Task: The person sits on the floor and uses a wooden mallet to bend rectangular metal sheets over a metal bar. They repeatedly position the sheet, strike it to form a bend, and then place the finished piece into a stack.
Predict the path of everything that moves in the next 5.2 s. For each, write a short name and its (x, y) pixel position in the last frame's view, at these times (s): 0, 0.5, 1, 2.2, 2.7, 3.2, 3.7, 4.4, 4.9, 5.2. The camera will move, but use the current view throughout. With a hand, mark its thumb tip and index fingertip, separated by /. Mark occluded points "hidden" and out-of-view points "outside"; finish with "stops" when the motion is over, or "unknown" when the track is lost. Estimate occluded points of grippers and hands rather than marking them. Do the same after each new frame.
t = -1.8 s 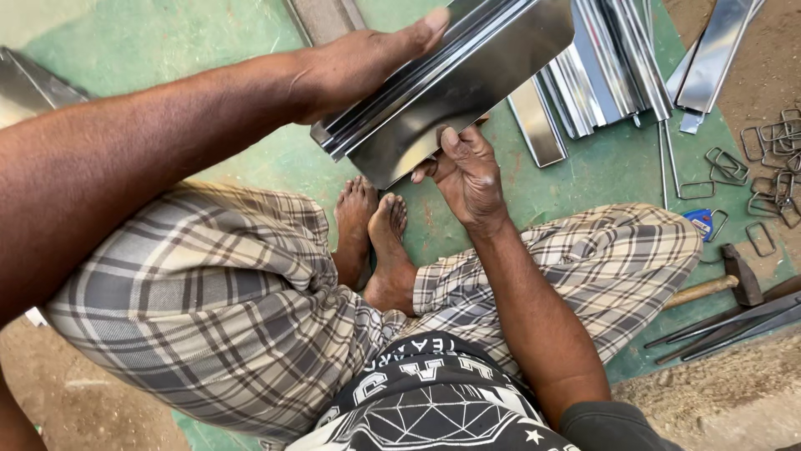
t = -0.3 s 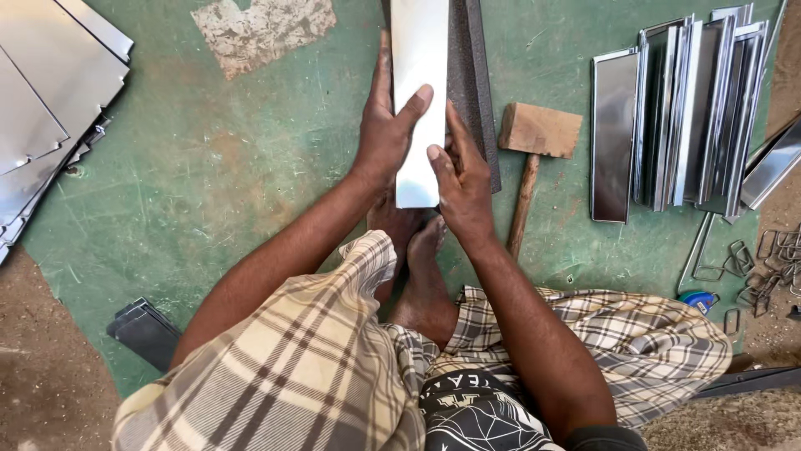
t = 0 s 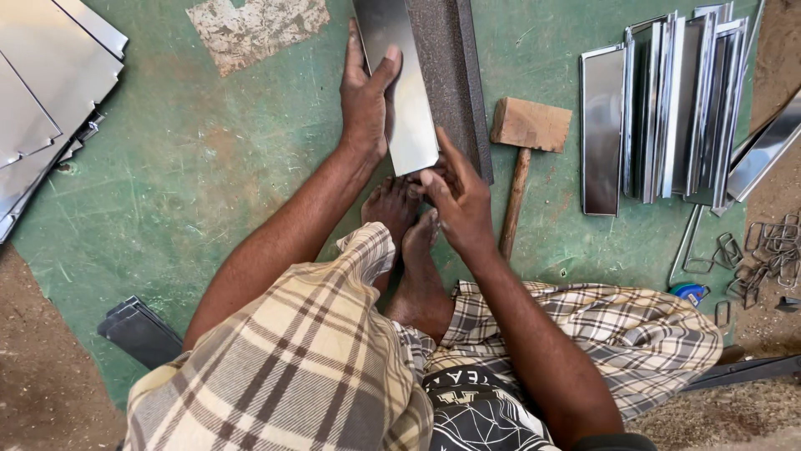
wooden mallet: (526, 148) (526, 148) (526, 148) (530, 148) (479, 162) (532, 123) stops
shiny rectangular metal sheet: (398, 78) (414, 87) (407, 86) (402, 90) (402, 97) (414, 103) (498, 89) hidden hidden hidden
shiny rectangular metal sheet: hidden hidden hidden hidden hidden hidden (401, 96) (424, 106) (418, 102) (417, 96)
left hand: (398, 57)/(361, 21) (418, 72)/(387, 43) (416, 83)/(383, 50) (409, 85)/(365, 46) (404, 88)/(364, 53) (412, 106)/(398, 82) (391, 88)/(385, 64) (430, 97)/(399, 52) (408, 82)/(389, 53) (428, 78)/(396, 55)
right hand: (425, 172)/(443, 130) (443, 161)/(454, 132) (434, 159)/(445, 128) (537, 214)/(510, 236) (498, 237)/(481, 256) (517, 179)/(514, 174) (497, 138)/(501, 121) (447, 153)/(452, 121) (436, 174)/(445, 141) (435, 172)/(438, 140)

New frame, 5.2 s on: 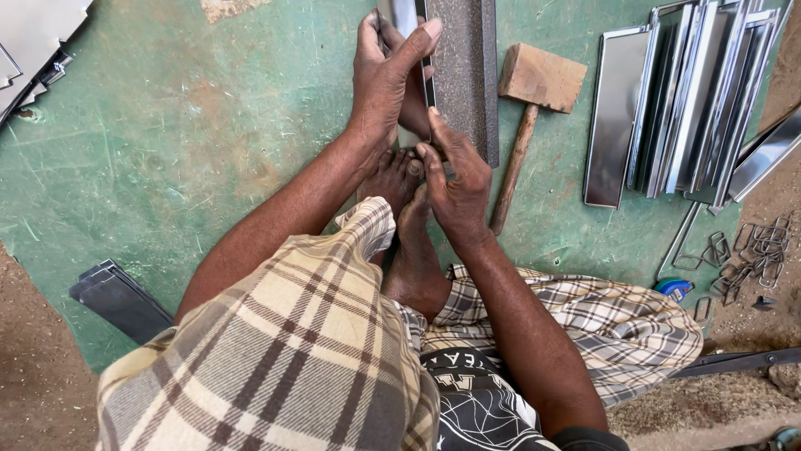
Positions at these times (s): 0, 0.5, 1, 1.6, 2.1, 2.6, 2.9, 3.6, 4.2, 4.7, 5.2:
wooden mallet: (534, 103) (534, 103) (534, 103) (538, 107) (486, 131) (734, 240) (537, 121) (499, 125) (500, 79) (531, 58) (485, 39)
shiny rectangular metal sheet: (413, 60) (414, 67) (407, 68) (408, 75) (406, 74) (409, 74) (406, 74) (404, 61) (409, 88) (412, 78) (414, 83)
left hand: (427, 40)/(392, 11) (423, 52)/(382, 13) (409, 48)/(376, 12) (406, 57)/(376, 18) (405, 60)/(376, 23) (406, 63)/(375, 26) (405, 62)/(371, 24) (411, 57)/(373, 10) (431, 116)/(380, 63) outside/(401, 15) outside
right hand: (427, 148)/(433, 113) (434, 135)/(450, 103) (471, 138)/(492, 109) (530, 195)/(504, 211) (487, 221)/(472, 236) (590, 282)/(581, 244) (511, 221)/(497, 229) (495, 217)/(491, 232) (528, 142)/(533, 169) (526, 146)/(506, 175) (508, 116)/(489, 151)

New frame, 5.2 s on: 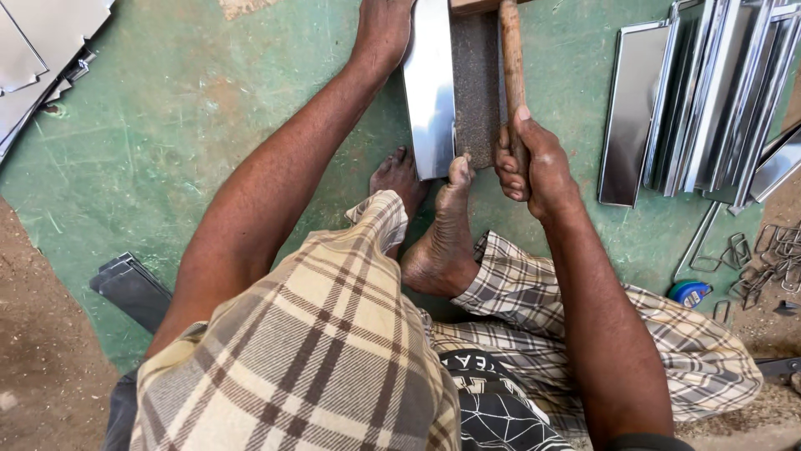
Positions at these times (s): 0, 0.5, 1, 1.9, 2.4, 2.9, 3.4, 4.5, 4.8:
wooden mallet: (507, 25) (586, 36) (612, 35) (525, 130) (580, 107) (699, 42) outside (571, 90) (559, 87)
shiny rectangular metal sheet: (429, 75) (428, 71) (430, 67) (431, 62) (431, 61) (428, 60) (427, 58) (427, 55) (420, 50)
left hand: outside outside outside outside outside outside outside outside (438, 75)/(403, 39)
right hand: (527, 108)/(506, 144) (563, 109)/(542, 125) (554, 100)/(538, 110) (533, 232)/(515, 242) (539, 203)/(516, 216) (559, 144)/(526, 163) (580, 93)/(538, 110) (539, 176)/(512, 204) (539, 173)/(506, 199)

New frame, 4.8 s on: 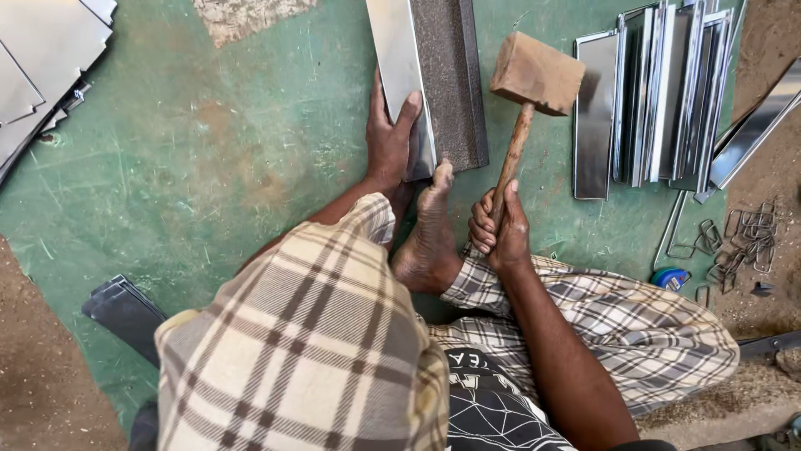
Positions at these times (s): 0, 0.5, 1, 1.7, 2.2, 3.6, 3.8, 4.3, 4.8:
wooden mallet: (531, 100) (727, 191) (489, 125) (560, 74) (485, 18) (538, 54) (601, 80) (486, 137) (528, 75)
shiny rectangular metal sheet: (399, 73) (403, 64) (401, 61) (405, 64) (403, 44) (400, 65) (399, 64) (397, 72) (403, 63)
left hand: (417, 95)/(383, 64) (405, 42)/(373, 7) (401, 44)/(372, 10) (402, 38)/(378, 7) (404, 35)/outside (395, 54)/(369, 27) (395, 55)/(371, 24) (392, 55)/(370, 25) (406, 54)/(390, 43)
right hand: (519, 181)/(491, 207) (604, 223)/(556, 212) (498, 200)/(488, 231) (539, 154)/(506, 180) (489, 110)/(476, 149) (541, 95)/(506, 122) (556, 170)/(517, 187) (500, 212)/(485, 243) (507, 149)/(528, 137)

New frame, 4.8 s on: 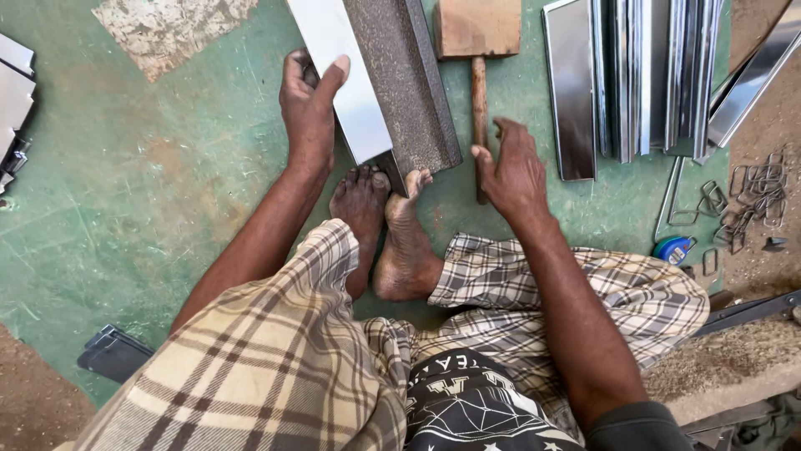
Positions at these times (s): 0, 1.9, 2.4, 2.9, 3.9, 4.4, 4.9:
flat rectangular metal sheet: hidden hidden hidden (150, 427) (164, 365) (171, 343) (373, 107)
right hand: (473, 141)/(495, 124) (427, 266)/(430, 240) (421, 251)/(427, 230) (438, 242)/(441, 228) (428, 244)/(438, 218) (430, 242)/(449, 220) (440, 243)/(438, 229)

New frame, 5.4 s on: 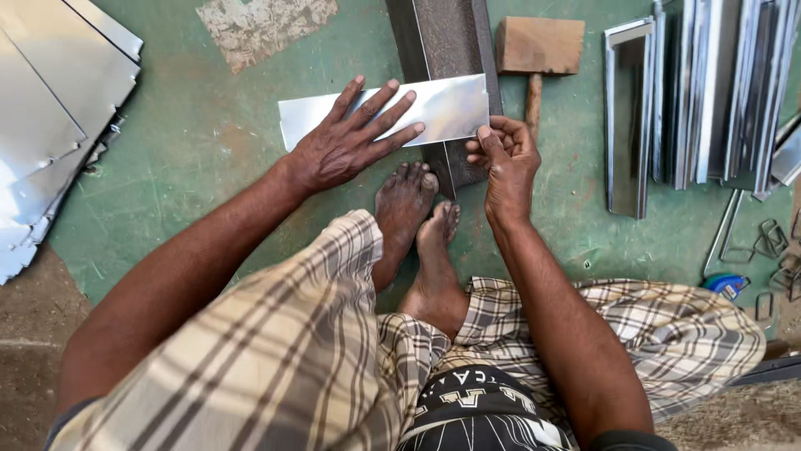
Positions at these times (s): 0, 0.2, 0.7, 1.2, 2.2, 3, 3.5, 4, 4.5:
wooden mallet: (537, 70) (537, 70) (537, 70) (537, 70) (494, 124) (706, 120) (668, 110) (558, 95) (500, 107)
flat rectangular metal sheet: (386, 115) (382, 116) (355, 120) (350, 122) (353, 121) stops
left hand: (377, 145)/(418, 123) (365, 150)/(400, 125) (409, 119)/(387, 73) (423, 111)/(411, 86) (423, 107)/(413, 83) stops
right hand: (484, 128)/(492, 119) (470, 126)/(472, 119) (440, 125)/(443, 119) (507, 135)/(515, 131) (509, 216)/(496, 236) (586, 219)/(557, 220) (559, 199)/(530, 220) (548, 189)/(518, 216) (521, 188)/(506, 221)

